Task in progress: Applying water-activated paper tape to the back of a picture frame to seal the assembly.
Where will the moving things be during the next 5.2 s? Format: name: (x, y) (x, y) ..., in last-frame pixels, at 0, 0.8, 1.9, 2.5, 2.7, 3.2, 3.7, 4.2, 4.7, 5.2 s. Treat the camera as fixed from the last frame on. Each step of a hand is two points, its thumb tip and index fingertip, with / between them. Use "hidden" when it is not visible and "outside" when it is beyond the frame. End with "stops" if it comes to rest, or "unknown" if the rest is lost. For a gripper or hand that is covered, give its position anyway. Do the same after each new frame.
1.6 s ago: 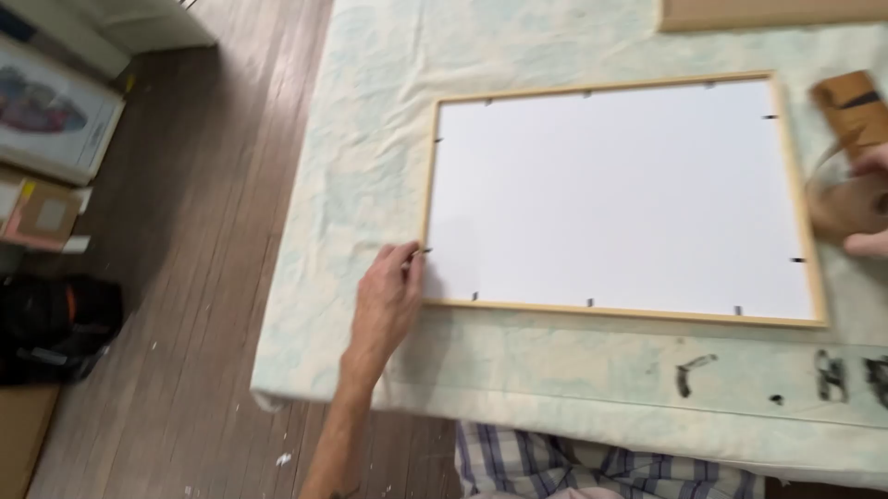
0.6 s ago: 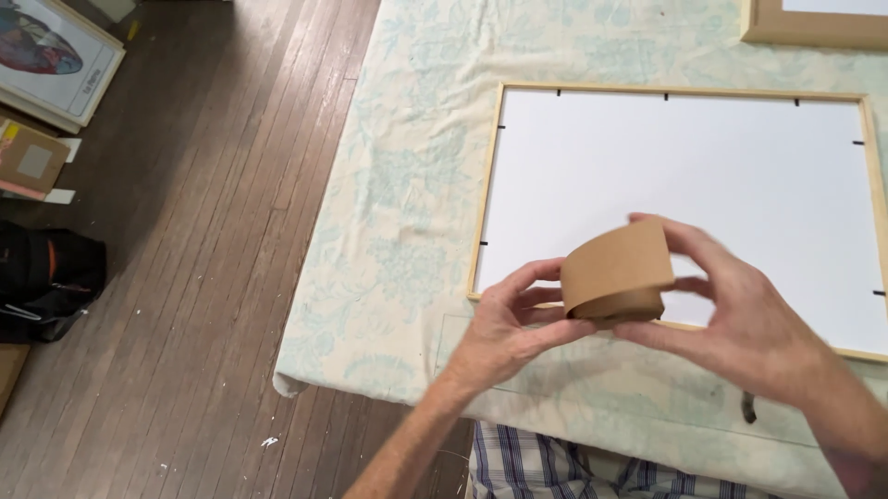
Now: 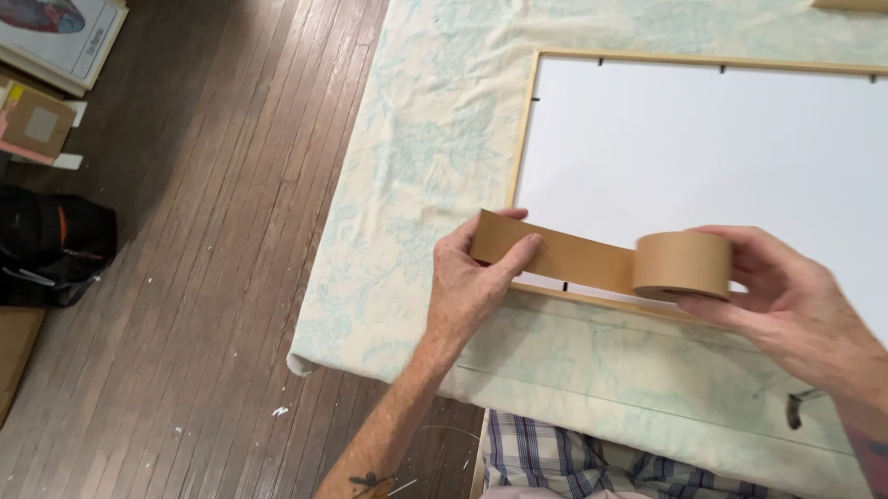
roll of brown paper tape: (683, 266) (729, 285) (840, 308) outside outside outside outside outside outside outside
strip of brown paper tape: (555, 255) (585, 269) (638, 283) (688, 302) (666, 302) (621, 300) (725, 300) (764, 304) (708, 305) (700, 304)
left hand: (534, 242)/(528, 223) (519, 284)/(509, 275) (514, 292)/(512, 272) (524, 289)/(526, 281) (501, 297)/(507, 278) (464, 291)/(464, 281) (537, 285)/(535, 278) (522, 284)/(524, 279) (541, 278)/(521, 279) (532, 282)/(523, 276)
right hand: (687, 311)/(688, 241) (732, 323)/(738, 252) (840, 349)/(851, 274) outside outside outside outside (562, 280)/(562, 281) (765, 334)/(754, 324) (878, 359)/(852, 338)

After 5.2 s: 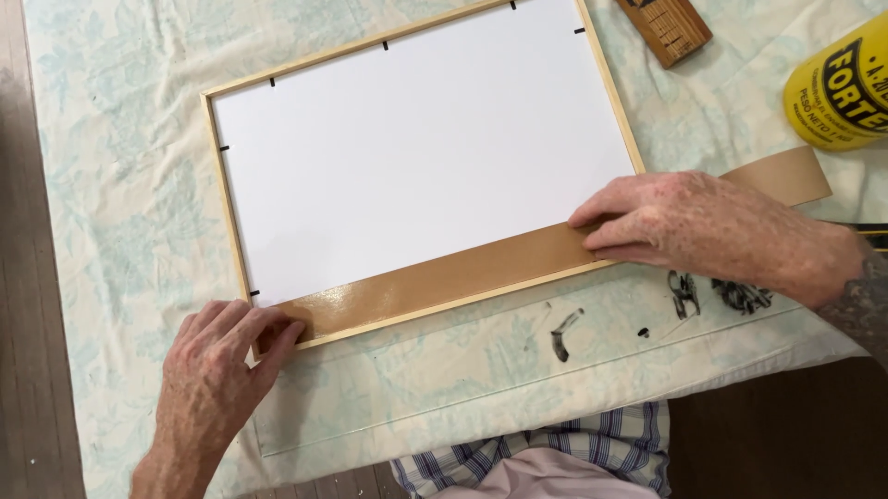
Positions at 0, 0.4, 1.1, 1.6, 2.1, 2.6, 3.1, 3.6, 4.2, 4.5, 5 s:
strip of brown paper tape: (451, 276) (452, 278) (453, 275) (434, 281) (440, 279) (433, 282) (436, 281) (438, 280) (439, 279) (444, 279) (460, 254)
left hand: (296, 328)/(282, 327) (295, 332)/(285, 321) (326, 326)/(339, 308) (573, 271)/(572, 260) (554, 261)/(596, 243) (562, 267)/(604, 243) (564, 266)/(606, 241) (562, 267)/(606, 243) (564, 264)/(605, 243) (616, 245)/(606, 247) (670, 228)/(659, 224)
right hand: (604, 258)/(584, 245) (634, 250)/(598, 249) (610, 253)/(598, 245) (605, 252)/(597, 245) (661, 247)/(654, 233) (658, 250)/(648, 228) (651, 219)/(638, 197) (647, 200)/(640, 190) (661, 240)/(632, 196) (736, 202)/(777, 140) (735, 216)/(807, 139)

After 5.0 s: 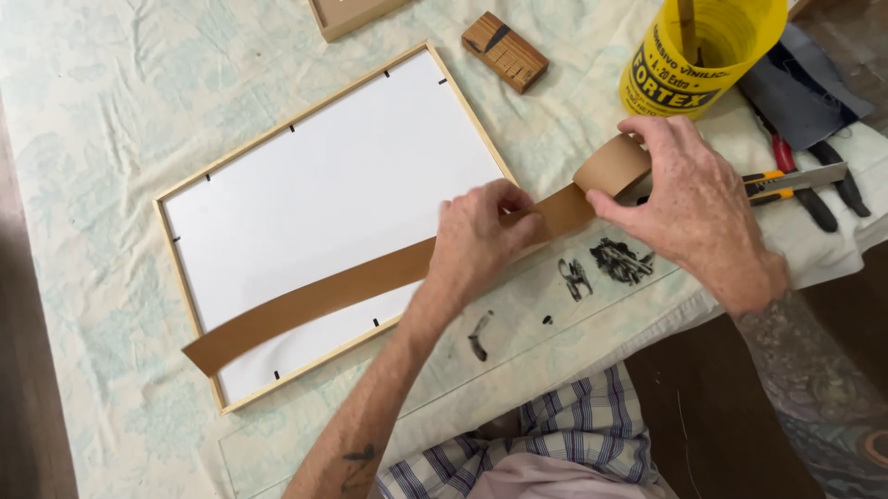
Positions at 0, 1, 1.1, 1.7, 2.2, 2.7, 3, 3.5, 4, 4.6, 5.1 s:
roll of brown paper tape: (613, 169) (594, 156) stops
strip of brown paper tape: (368, 277) (628, 352) (625, 341) (614, 333) (624, 349) (627, 355) (637, 355) (603, 339) (609, 332) stops
black and orange utility knife: (770, 186) (770, 186) (770, 186) (770, 186) (770, 186) (770, 186) (770, 186) (770, 186) outside (825, 126) (798, 114)
left hand: (535, 219)/(530, 218) (608, 227)/(598, 208) (600, 207)/(595, 190) (588, 173)/(591, 182) (601, 191)/(603, 191) (608, 203)/(604, 203) (537, 207)/(544, 201) (591, 231)/(588, 219) (580, 204)/(576, 197) (577, 199)/(578, 193) (589, 208)/(585, 195)
right hand: (588, 198)/(624, 125) (625, 233)/(612, 192) (620, 202)/(610, 176) (621, 167)/(609, 161) (629, 178)/(628, 176) (623, 203)/(622, 191) (640, 205)/(639, 199) (739, 224)/(705, 163) (855, 122)/(878, 112) (774, 151)/(774, 120) (748, 144)/(751, 112)

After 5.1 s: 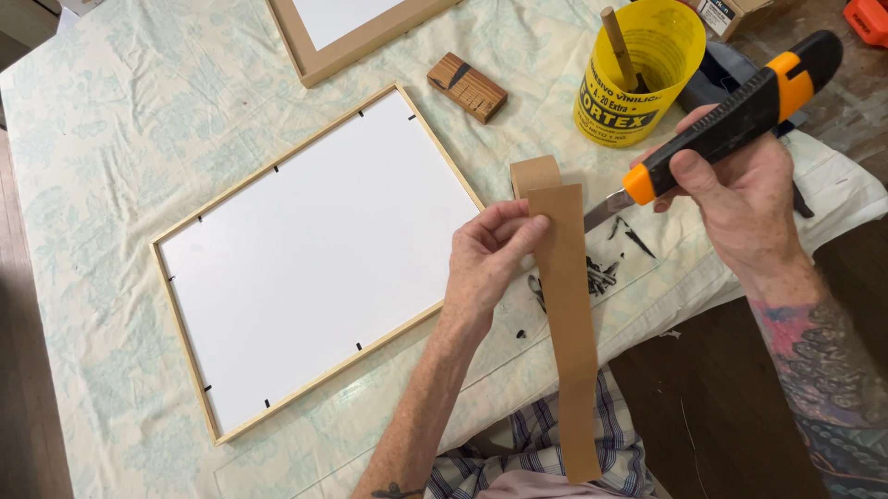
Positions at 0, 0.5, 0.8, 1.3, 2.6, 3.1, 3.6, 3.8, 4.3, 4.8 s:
roll of brown paper tape: (536, 173) (536, 173) (536, 173) (536, 173) (536, 173) (536, 173) (517, 184) (525, 175) (516, 177) (516, 177)
strip of brown paper tape: (572, 333) (594, 327) (590, 328) (585, 327) (582, 301) (594, 299) (527, 329) (463, 351) (449, 368) (503, 347)
black and orange utility knife: (724, 125) (706, 116) (714, 115) (713, 118) (795, 104) (655, 184) (653, 197) stops
left hand: (544, 223)/(541, 211) (567, 231)/(568, 214) (568, 231)/(568, 224) (572, 233)/(552, 242) (536, 194)/(540, 177) (512, 150)/(506, 142) (382, 266)/(377, 267) (275, 412)/(256, 392) (274, 459)/(206, 463) (512, 312)/(426, 217)
right hand: (676, 155)/(680, 126) (668, 145)/(664, 123) (676, 141)/(671, 122) (674, 146)/(671, 130) (756, 133)/(757, 107) (636, 204)/(628, 149) (543, 180)/(520, 151) (542, 154)/(533, 135) (553, 152)/(533, 111) (658, 133)/(663, 113)

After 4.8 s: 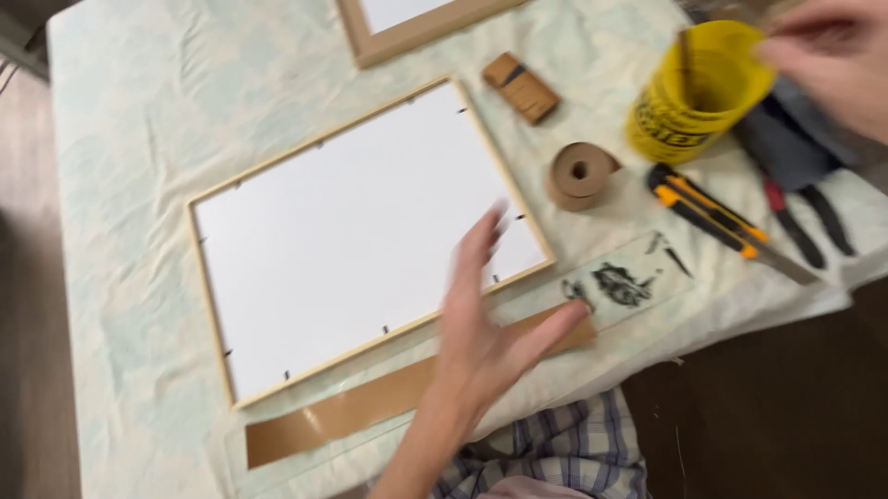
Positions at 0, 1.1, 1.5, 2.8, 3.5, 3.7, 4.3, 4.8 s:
strip of brown paper tape: (395, 394) (395, 394) (395, 394) (422, 381) (427, 380) (426, 380) (465, 361) (468, 364)
black foam brush with wooden handle: (687, 69) (715, 60) (728, 52) (431, 364) (405, 380) (393, 387) (471, 359) (615, 300)
left hand: (581, 309)/(500, 205) (715, 151)/(678, 59) (717, 142)/(649, 50) (314, 436)/(312, 417) (316, 433)/(302, 431) (312, 432)/(305, 431) (335, 430)/(318, 418) (337, 436)/(319, 423)
right hand: (726, 154)/(731, 135) (700, 63)/(754, 64) (720, 31)/(754, 40) (446, 350)/(440, 343) (415, 377)/(408, 366) (405, 386)/(398, 373) (479, 359)/(479, 347) (624, 291)/(627, 285)

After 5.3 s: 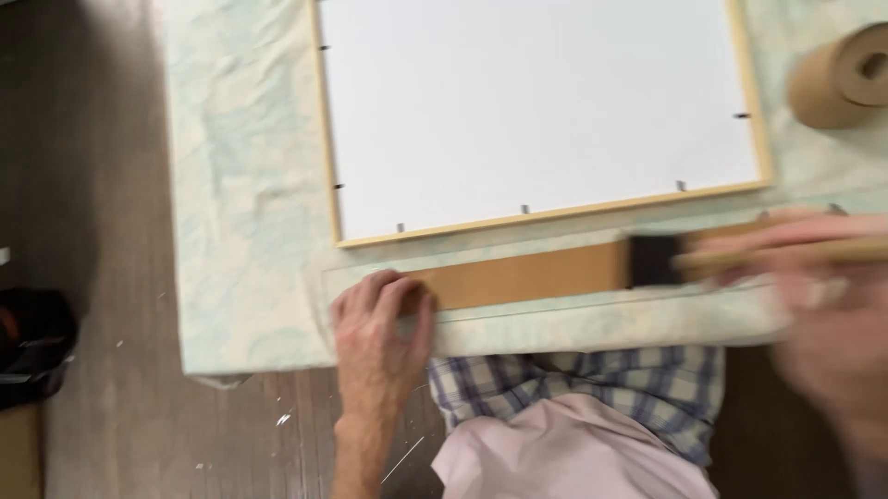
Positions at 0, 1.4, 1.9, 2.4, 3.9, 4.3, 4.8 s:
strip of brown paper tape: (604, 268) (587, 271) (576, 277) (546, 295) (518, 283) (549, 278) (561, 267)
black foam brush with wooden handle: (749, 256) (772, 265) (585, 278) (431, 289) (325, 299) (369, 237) hidden
left hand: (430, 296)/(422, 286) (432, 304)/(417, 289) (628, 369)/(601, 317) (651, 359)/(571, 289) (628, 360)/(562, 294) (630, 348)/(564, 292) (613, 317)/(581, 269)
right hand: (763, 265)/(729, 248) (782, 275)/(780, 262) unknown

